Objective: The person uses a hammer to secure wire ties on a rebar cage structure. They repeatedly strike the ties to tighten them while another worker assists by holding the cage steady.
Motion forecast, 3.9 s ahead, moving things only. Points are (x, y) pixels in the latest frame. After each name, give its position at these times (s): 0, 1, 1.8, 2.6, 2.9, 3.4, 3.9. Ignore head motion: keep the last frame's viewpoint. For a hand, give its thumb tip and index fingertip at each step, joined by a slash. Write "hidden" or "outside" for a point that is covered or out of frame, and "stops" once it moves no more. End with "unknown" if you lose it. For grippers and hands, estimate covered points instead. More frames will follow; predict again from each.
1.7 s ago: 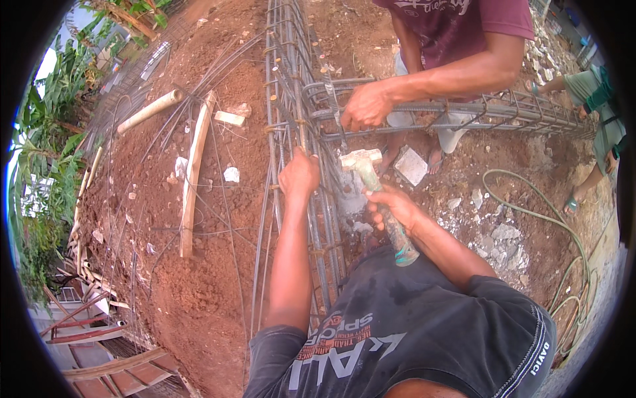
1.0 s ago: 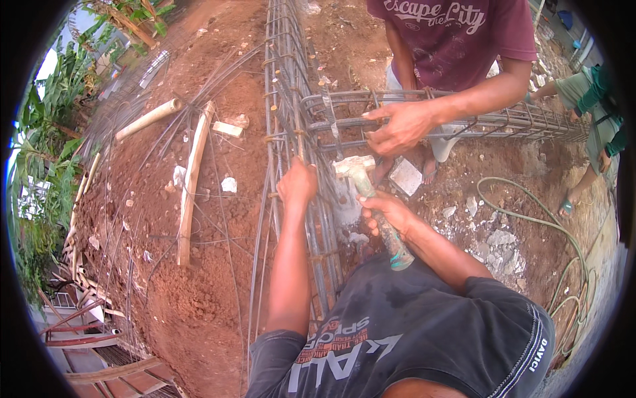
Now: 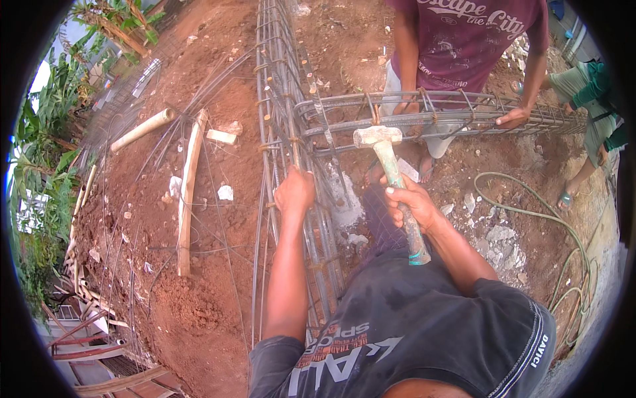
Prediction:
small sledgehammer with green handle: (392, 174) (386, 93) (354, 51) (380, 122) (378, 153) (370, 171) (364, 167)
left hand: (309, 173)/(295, 174) (313, 165)/(310, 173) (314, 166)/(311, 170) (309, 169)/(303, 173) stops
right hand: (388, 190)/(382, 181) (394, 118)/(387, 103) (358, 74)/(361, 67) (387, 143)/(383, 139) (390, 174)/(384, 170) (372, 167)/(365, 170) (366, 167)/(360, 169)

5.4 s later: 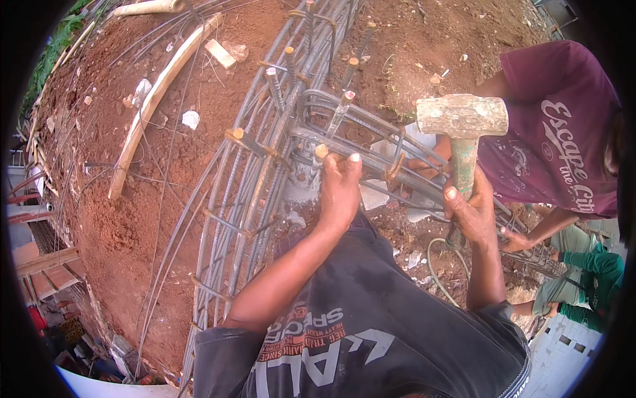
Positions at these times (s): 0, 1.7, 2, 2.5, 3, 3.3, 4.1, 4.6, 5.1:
small sledgehammer with green handle: (463, 161) (440, 203) (416, 161) (336, 137) (331, 134) (338, 132) (394, 120) (386, 105) (387, 95)
rebar cage with hooked bar ends: (432, 184) (422, 187) (408, 176) (421, 191) (445, 178) (414, 183) (416, 183) (420, 179) (427, 181)
left hand: (358, 160)/(349, 160) (352, 163)/(362, 161) (354, 161)/(364, 156) (359, 152)/(357, 146) (371, 149)/(366, 138) (379, 185)/(372, 174) (350, 146)/(360, 136) (365, 139)/(382, 141) (369, 134)/(389, 136)
right hand: (449, 194)/(447, 171) (431, 221)/(439, 206) (398, 192)/(404, 170) (356, 175)/(340, 149) (355, 170)/(336, 148) (355, 167)/(340, 147) (382, 123)/(379, 122) (379, 114)/(380, 114) (378, 104)/(382, 109)

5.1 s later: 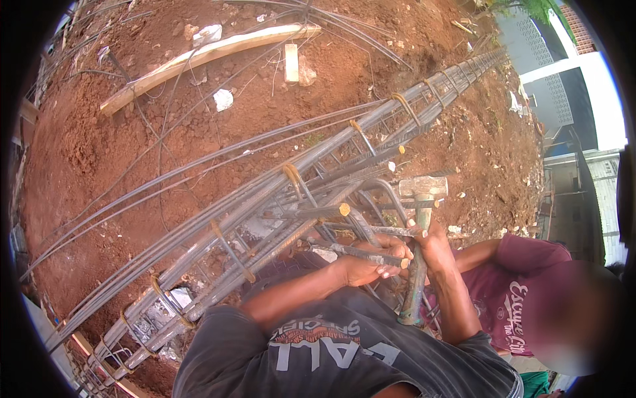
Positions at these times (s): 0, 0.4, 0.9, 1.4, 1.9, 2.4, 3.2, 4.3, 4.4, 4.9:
small sledgehammer with green handle: (422, 224) (423, 229) (468, 241) (292, 308) (301, 347) (346, 387) hidden hidden hidden hidden
rebar cage with hooked bar ends: (395, 291) (397, 287) (397, 287) (397, 287) (397, 287) (397, 287) (397, 285) (413, 317) (413, 316) (415, 297)
left hand: (400, 252)/(409, 258) (379, 304)/(376, 277) (318, 284)/(304, 250) (215, 304)/(198, 268) (221, 292)/(212, 248) (236, 278)/(223, 254) (311, 244)/(291, 245) (323, 255)/(306, 270) (324, 250)/(310, 261) (316, 241)/(299, 249)
right hand: (409, 224)/(406, 227) (412, 228)/(410, 228) (453, 247)/(453, 223) (300, 335)/(301, 312) (297, 352)/(298, 351) (346, 326)/(355, 306) (351, 239)/(352, 249) (366, 267)/(365, 271) stops

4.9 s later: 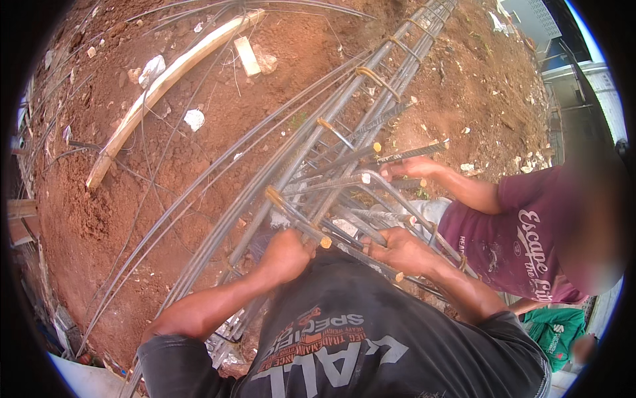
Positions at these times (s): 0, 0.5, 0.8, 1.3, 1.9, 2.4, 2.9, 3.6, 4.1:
rebar cage with hooked bar ends: (432, 259) (417, 266) (426, 268) (430, 273) (430, 259) (428, 254) (443, 261) (436, 263) (432, 260)
left hand: (318, 237)/(306, 247) (317, 244)/(306, 254) (317, 244)/(307, 260) (312, 251)/(291, 258) (398, 252)/(386, 231) (389, 245)/(397, 245) (428, 244)/(407, 267) (397, 226)/(388, 250) (396, 234)/(384, 255)
right hand: (368, 251)/(370, 248) (407, 223)/(412, 206) (386, 220)/(393, 220) (387, 228)/(390, 226) (393, 231)/(398, 228) (391, 231)/(391, 224) (407, 233)/(416, 225) (388, 220)/(392, 213) (393, 220)/(393, 214)

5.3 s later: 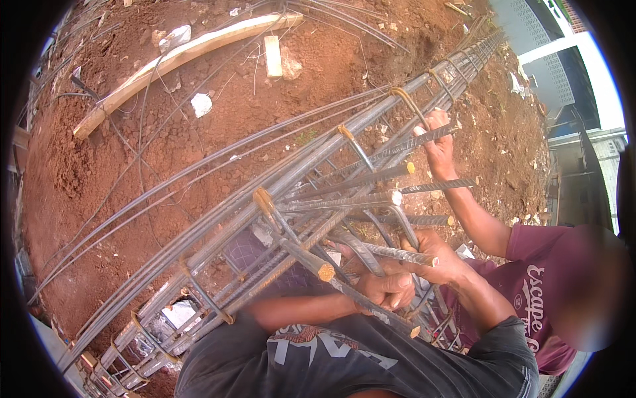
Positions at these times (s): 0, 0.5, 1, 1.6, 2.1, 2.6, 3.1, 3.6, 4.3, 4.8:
small sledgehammer with green handle: hidden hidden hidden (306, 364) (306, 364) (306, 364) (306, 364) (306, 364) (316, 357) (306, 350)
rebar cage with hooked bar ends: (429, 313) (435, 317) (418, 310) (428, 320) (416, 331) (402, 327) stops
left hand: (405, 277)/(383, 304) (424, 276)/(397, 302) (386, 257)/(373, 293) (360, 223)/(356, 262) (375, 201)/(368, 228) (359, 234)/(367, 216) (272, 243)/(274, 224) (246, 239)/(235, 219) (257, 245)/(252, 231) (279, 242)/(269, 216)
right hand: (399, 260)/(412, 256) (401, 261)/(394, 249) (442, 272)/(447, 245) (356, 346)/(348, 332) (258, 383)/(255, 383) (266, 378)/(265, 375) (285, 368)/(287, 366) (290, 372)/(295, 374) (312, 359)/(312, 358) (298, 360)/(298, 344)

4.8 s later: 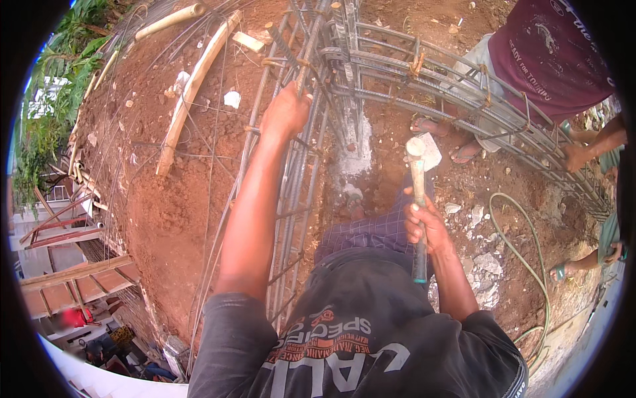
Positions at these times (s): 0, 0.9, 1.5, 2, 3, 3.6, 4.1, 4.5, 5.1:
small sledgehammer with green handle: (418, 194) (361, 179) (405, 203) (389, 204) (411, 200) (416, 202) (428, 205) (430, 215) (433, 270)
left hand: (309, 93)/(297, 90) (279, 72)/(283, 72) (188, 395)/outside (178, 375)/outside (113, 209)/(132, 138) (28, 220)/(61, 81) (281, 116)/(278, 86) (305, 124)/(292, 96) (297, 124)/(286, 96)
right hand: (413, 205)/(407, 191) (366, 185)/(350, 182) (406, 204)/(396, 204) (388, 203)/(379, 205) (408, 202)/(401, 203) (414, 198)/(404, 197) (426, 201)/(415, 199) (431, 205)/(428, 206) (427, 260)/(428, 259)

